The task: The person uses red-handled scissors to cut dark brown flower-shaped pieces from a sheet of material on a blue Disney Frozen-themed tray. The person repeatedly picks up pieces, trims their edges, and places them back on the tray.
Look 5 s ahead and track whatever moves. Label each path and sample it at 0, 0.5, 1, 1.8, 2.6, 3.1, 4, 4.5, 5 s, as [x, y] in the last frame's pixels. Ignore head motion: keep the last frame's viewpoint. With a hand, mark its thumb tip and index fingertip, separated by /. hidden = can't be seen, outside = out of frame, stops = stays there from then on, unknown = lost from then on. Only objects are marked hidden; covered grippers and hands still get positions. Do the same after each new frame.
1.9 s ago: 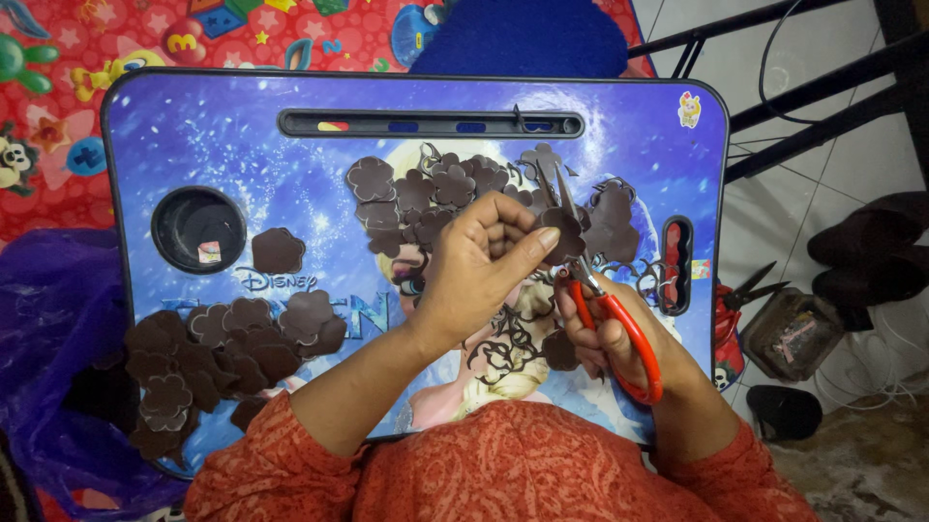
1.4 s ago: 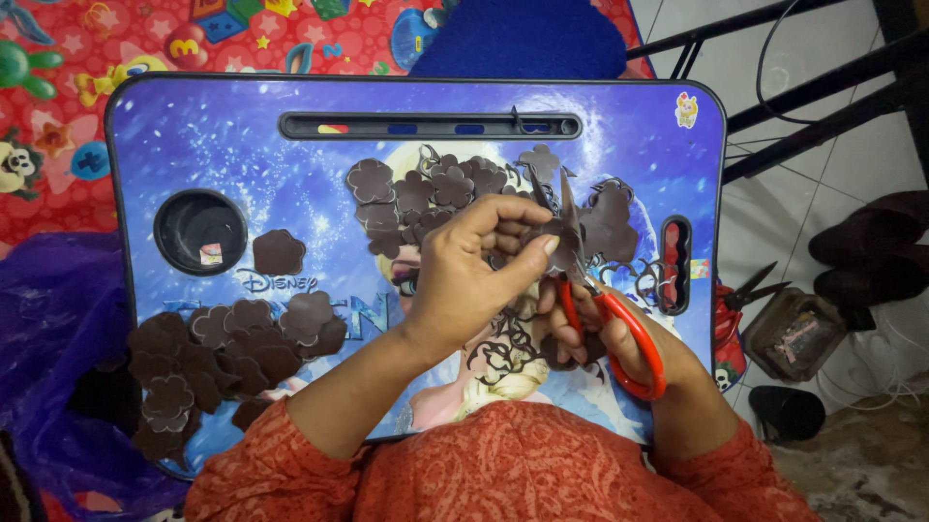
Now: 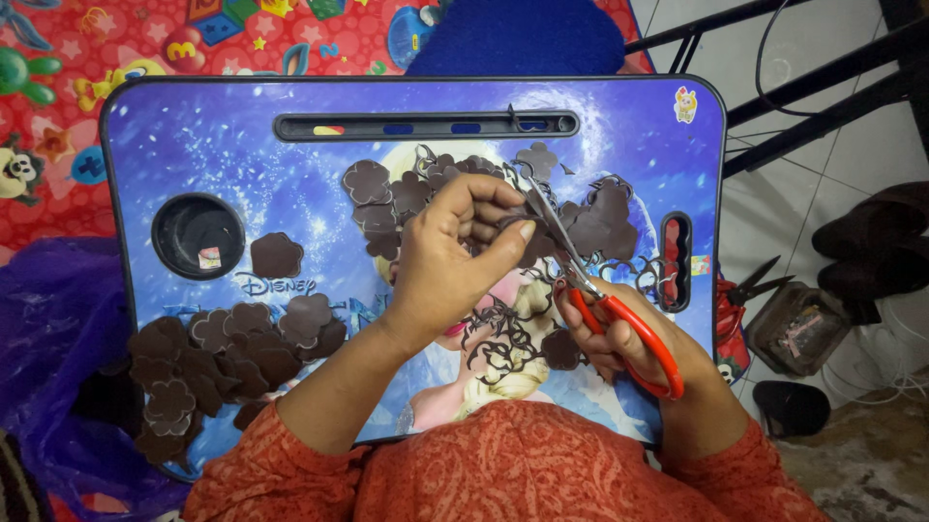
dark brown flower-shaped piece: [520, 226] [514, 219] [513, 214] [526, 220] [525, 216] [521, 208] [520, 204] [542, 221] [548, 229]
left hand: [525, 230]/[518, 202] [516, 217]/[512, 196] [520, 220]/[510, 171] [535, 231]/[523, 181] [532, 227]/[520, 180] [525, 219]/[506, 175] [515, 208]/[484, 168] [543, 233]/[526, 197] [562, 244]/[536, 220]
right hand: [632, 334]/[577, 329] [611, 326]/[572, 328] [615, 308]/[557, 300] [587, 337]/[559, 298] [602, 338]/[580, 316] [599, 339]/[584, 320] [589, 334]/[585, 326] [618, 327]/[559, 310] [611, 326]/[555, 310]

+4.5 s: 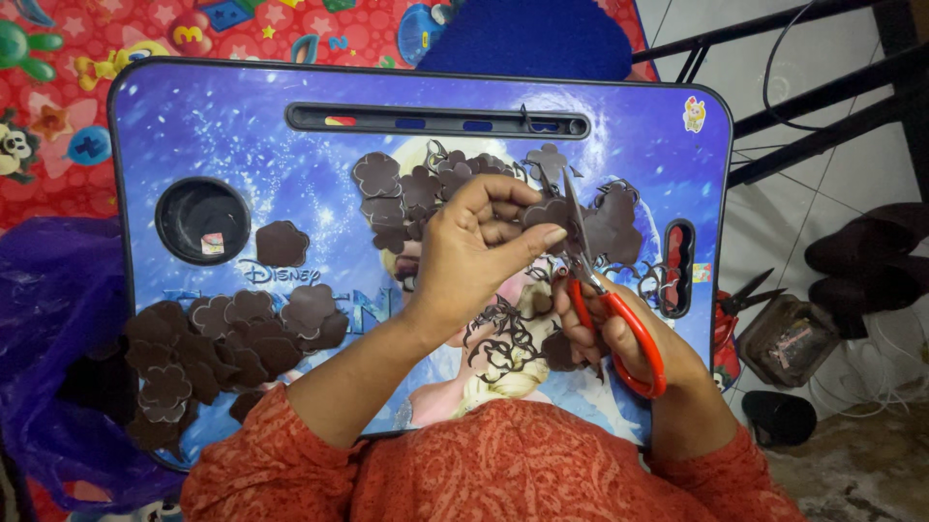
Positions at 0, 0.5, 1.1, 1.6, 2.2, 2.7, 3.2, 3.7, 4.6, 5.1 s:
dark brown flower-shaped piece: [549, 222] [554, 230] [556, 228] [552, 237] [552, 240] [548, 239] [533, 226] [527, 218] [537, 229] [530, 221]
left hand: [549, 233]/[534, 198] [567, 246]/[542, 221] [554, 230]/[541, 203] [555, 240]/[544, 211] [558, 244]/[547, 214] [551, 240]/[545, 213] [538, 233]/[533, 206] [529, 221]/[521, 199] [547, 241]/[526, 196] [538, 233]/[518, 186]
right hand: [622, 330]/[561, 312] [615, 328]/[557, 311] [617, 327]/[556, 305] [630, 333]/[554, 305] [623, 335]/[556, 309] [632, 334]/[566, 316] [635, 338]/[578, 326] [628, 334]/[580, 326] [626, 335]/[566, 317] [625, 338]/[577, 323]

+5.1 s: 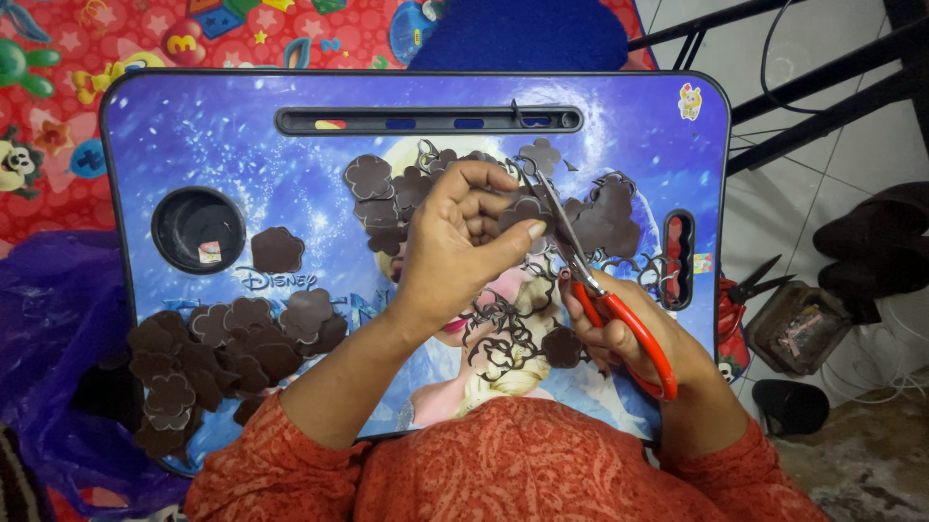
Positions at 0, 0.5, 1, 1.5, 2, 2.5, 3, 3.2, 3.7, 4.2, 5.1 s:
dark brown flower-shaped piece: [525, 219] [523, 218] [527, 219] [522, 214] [522, 209] [543, 221] [555, 226] [552, 227] [547, 233] [543, 235] [527, 222]
left hand: [534, 231]/[512, 184] [533, 231]/[509, 180] [532, 234]/[509, 176] [527, 228]/[500, 168] [523, 222]/[492, 153] [546, 234]/[528, 193] [544, 227]/[537, 226] [543, 228]/[537, 224] [549, 239]/[538, 215] [548, 241]/[534, 213] [528, 229]/[517, 197]
right hand: [623, 335]/[576, 319] [610, 333]/[556, 309] [619, 341]/[573, 320] [616, 340]/[576, 322] [608, 343]/[593, 333] [614, 326]/[557, 309] [617, 328]/[560, 308] [617, 332]/[573, 313] [618, 330]/[552, 307] [629, 333]/[567, 317] [634, 336]/[585, 323]

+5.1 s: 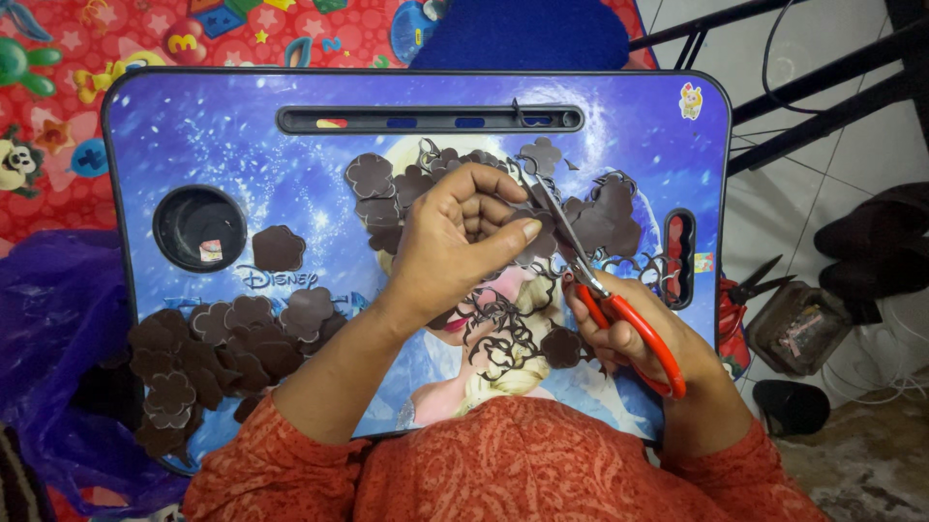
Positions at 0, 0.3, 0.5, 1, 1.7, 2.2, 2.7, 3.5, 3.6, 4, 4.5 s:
dark brown flower-shaped piece: [528, 222] [523, 220] [522, 215] [528, 226] [527, 220] [522, 214] [519, 205] [549, 224] [550, 225] [562, 233] [564, 234]
left hand: [529, 230]/[519, 198] [525, 229]/[514, 197] [520, 216]/[505, 186] [545, 239]/[524, 199] [539, 236]/[519, 192] [530, 229]/[511, 184] [520, 213]/[499, 172] [548, 237]/[535, 204] [547, 234]/[536, 209] [551, 235]/[536, 227] [554, 237]/[537, 235]
right hand: [635, 337]/[585, 323] [626, 336]/[589, 327] [621, 336]/[590, 330] [617, 335]/[558, 307] [615, 336]/[577, 319] [611, 335]/[588, 326] [604, 335]/[590, 327] [619, 321]/[560, 307] [623, 326]/[560, 310] [617, 329]/[553, 304] [615, 332]/[560, 309]

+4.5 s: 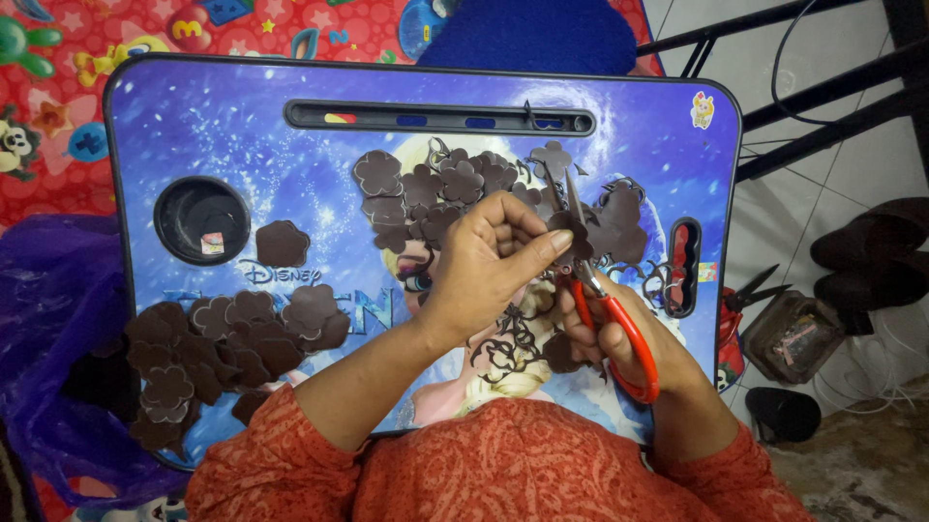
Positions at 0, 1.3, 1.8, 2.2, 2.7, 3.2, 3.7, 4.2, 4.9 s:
red-handled scissors: [586, 273] [593, 277] [596, 278] [596, 275] [595, 276] [609, 252] [611, 243] [600, 246] [585, 246]
dark brown flower-shaped piece: [569, 236] [561, 244] [561, 243] [554, 242] [545, 241] [530, 223] [461, 169] [454, 172] hidden
left hand: [559, 239]/[541, 237] [560, 248]/[553, 217] [560, 247]/[554, 216] [555, 247]/[552, 214] [547, 242]/[539, 217] [529, 217]/[526, 201] [481, 171]/[474, 154] [523, 284]/[514, 249] [529, 296]/[532, 268]
right hand: [619, 335]/[562, 311] [627, 343]/[559, 302] [628, 339]/[570, 307] [629, 340]/[576, 315] [625, 336]/[589, 320] [631, 285]/[586, 295] [632, 262]/[590, 289] [613, 269]/[584, 290] [591, 271]/[577, 286]

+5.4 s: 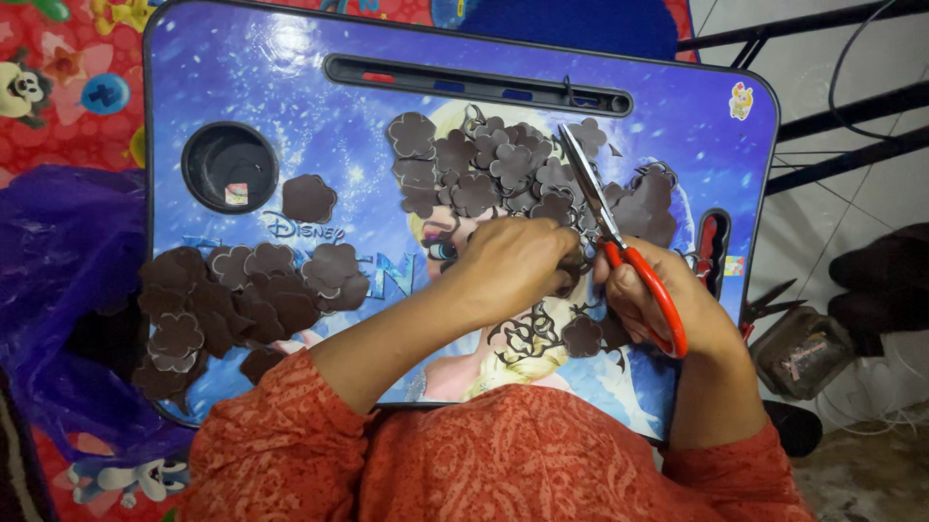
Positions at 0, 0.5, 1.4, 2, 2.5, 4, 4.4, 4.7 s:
red-handled scissors: [614, 239] [641, 235] [626, 235] [632, 242] [624, 251] [620, 255] [615, 258] [613, 259]
white-outlined brown flower piece: hidden [590, 241] [598, 166] [605, 187] [590, 196] [580, 209] [571, 201] [577, 213]
left hand: [565, 282]/[560, 259] [596, 251]/[603, 236] [593, 168]/[593, 130] [606, 191]/[599, 149] [597, 203]/[594, 161] [584, 214]/[584, 174] [577, 209]/[565, 155] [584, 221]/[573, 169]
right hand: [615, 268]/[601, 281] [637, 283]/[613, 270] [664, 274]/[572, 258] [649, 320]/[580, 266] [643, 332]/[578, 271] [664, 340]/[590, 300] [654, 338]/[590, 307] [654, 337]/[576, 292]

